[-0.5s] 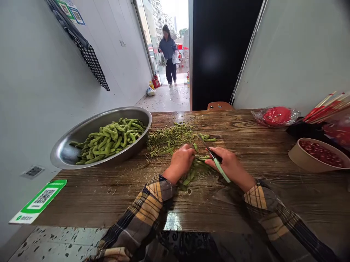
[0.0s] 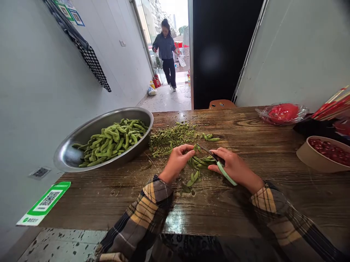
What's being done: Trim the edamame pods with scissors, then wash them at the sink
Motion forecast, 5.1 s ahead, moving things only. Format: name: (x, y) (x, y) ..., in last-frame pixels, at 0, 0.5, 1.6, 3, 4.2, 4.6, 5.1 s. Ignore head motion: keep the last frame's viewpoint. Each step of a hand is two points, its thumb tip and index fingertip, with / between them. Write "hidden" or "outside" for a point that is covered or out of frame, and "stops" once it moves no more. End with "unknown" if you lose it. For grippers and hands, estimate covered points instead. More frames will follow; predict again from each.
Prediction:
left hand: (197, 152)/(197, 150) (201, 157)/(202, 157) (190, 148)/(187, 148) (199, 152)/(195, 153) (193, 156)/(193, 157) (195, 150)/(194, 150) (202, 156)/(201, 157)

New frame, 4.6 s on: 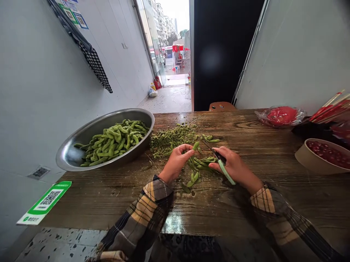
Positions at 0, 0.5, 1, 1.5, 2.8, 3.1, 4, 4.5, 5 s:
scissors with mint-green handles: (220, 161) (218, 164) (216, 167) (214, 168) (217, 163) (218, 163) (224, 160) stops
green edamame pod: (196, 146) (199, 151) (194, 156) (195, 158) (194, 148) (198, 149) (189, 146) hidden hidden
left hand: (196, 151)/(194, 151) (202, 157)/(201, 158) (202, 158)/(202, 160) (204, 161)/(207, 160) (195, 148)/(194, 148) (199, 150)/(197, 151) (187, 146)/(185, 145) (195, 158)/(196, 159) (194, 164)/(195, 164)
right hand: (209, 163)/(209, 150) (208, 168)/(207, 154) (207, 171)/(206, 160) (206, 174)/(204, 158) (207, 168)/(207, 155) (207, 165)/(206, 153) (211, 157)/(211, 149) stops

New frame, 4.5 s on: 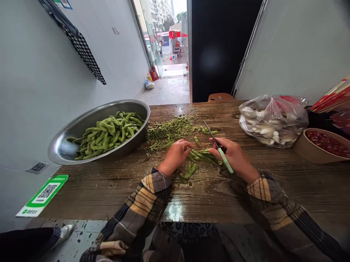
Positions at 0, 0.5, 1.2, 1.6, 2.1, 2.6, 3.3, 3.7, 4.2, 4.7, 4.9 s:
scissors with mint-green handles: (219, 149) (219, 149) (217, 153) (214, 156) (211, 158) (214, 154) (213, 156) (219, 150) (219, 151) (218, 152) (216, 155)
handful of edamame pods: hidden hidden (187, 142) (186, 142) (188, 148) (181, 144) (184, 149) (174, 150) (178, 147) (181, 144) (181, 143)
left hand: (191, 149)/(193, 151) (190, 156)/(192, 156) (192, 144)/(193, 145) (194, 144)/(191, 144) (200, 149)/(198, 150) (185, 137)/(180, 139) (193, 141)/(187, 144) (182, 138)/(180, 139) (186, 162)/(188, 157) (188, 145)/(187, 147) (189, 143)/(188, 143)
right hand: (209, 149)/(208, 141) (208, 149)/(208, 143) (206, 154)/(207, 144) (205, 162)/(204, 147) (201, 163)/(200, 151) (204, 159)/(204, 145) (202, 159)/(202, 148) (209, 150)/(209, 141) (208, 151)/(209, 141) (208, 152)/(208, 142) (206, 157)/(206, 145)

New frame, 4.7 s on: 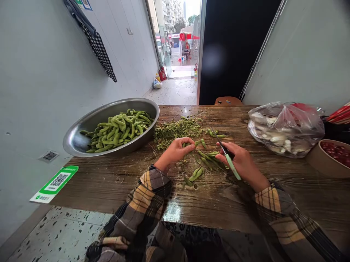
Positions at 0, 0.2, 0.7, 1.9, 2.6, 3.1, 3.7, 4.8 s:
scissors with mint-green handles: (227, 156) (224, 159) (222, 161) (219, 161) (221, 161) (227, 157) (225, 157) (221, 162)
handful of edamame pods: (189, 145) (190, 144) (195, 149) (190, 152) (193, 154) (192, 155) hidden (196, 150)
left hand: (197, 147)/(195, 148) (198, 144)/(196, 145) (207, 153)/(205, 152) (202, 145)/(198, 144) (206, 147)/(202, 147) (198, 146)/(196, 146) (203, 162)/(205, 163) (208, 153)/(207, 153)
right hand: (216, 155)/(216, 145) (213, 160)/(214, 148) (211, 166)/(210, 151) (210, 166)/(208, 150) (210, 164)/(209, 153) (216, 156)/(216, 145) (214, 157)/(214, 146) (212, 166)/(210, 154)

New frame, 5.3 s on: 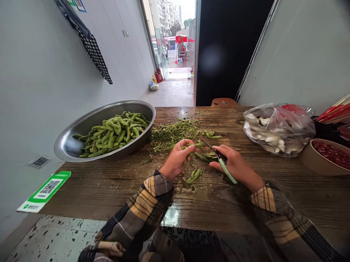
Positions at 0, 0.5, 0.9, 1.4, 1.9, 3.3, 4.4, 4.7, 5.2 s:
handful of edamame pods: (190, 151) (192, 152) (191, 154) (189, 158) (191, 157) (186, 150) (191, 154) (190, 154) (192, 157)
left hand: (198, 146)/(194, 146) (202, 149)/(196, 148) (200, 149)/(198, 147) (198, 147)/(196, 147) (199, 164)/(196, 162) (196, 152)/(193, 154) (201, 150)/(197, 149) (199, 148)/(195, 147) (202, 151)/(198, 149)

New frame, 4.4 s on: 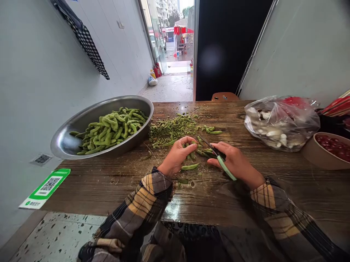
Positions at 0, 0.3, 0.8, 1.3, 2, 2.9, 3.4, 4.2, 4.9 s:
scissors with mint-green handles: (219, 157) (218, 158) (217, 159) (220, 156) (224, 152) (223, 153) (217, 159) stops
handful of edamame pods: (190, 150) (189, 150) (191, 153) (182, 147) hidden hidden hidden hidden hidden
green edamame pod: (190, 167) (190, 167) (190, 167) (190, 167) (190, 167) (199, 148) (199, 148) (195, 145) (198, 144)
left hand: (200, 145)/(196, 145) (198, 144)/(194, 143) (201, 147)/(197, 145) (189, 140)/(186, 139) (168, 137)/(167, 141) (202, 150)/(201, 152) (204, 149)/(203, 151) (192, 142)/(191, 141) (197, 147)/(197, 145)
right hand: (208, 161)/(207, 148) (207, 163)/(207, 147) (207, 164)/(206, 147) (210, 158)/(210, 147) (214, 152)/(214, 142) (212, 154)/(213, 142) (208, 166)/(205, 150) (209, 160)/(209, 146) (207, 161)/(206, 148)

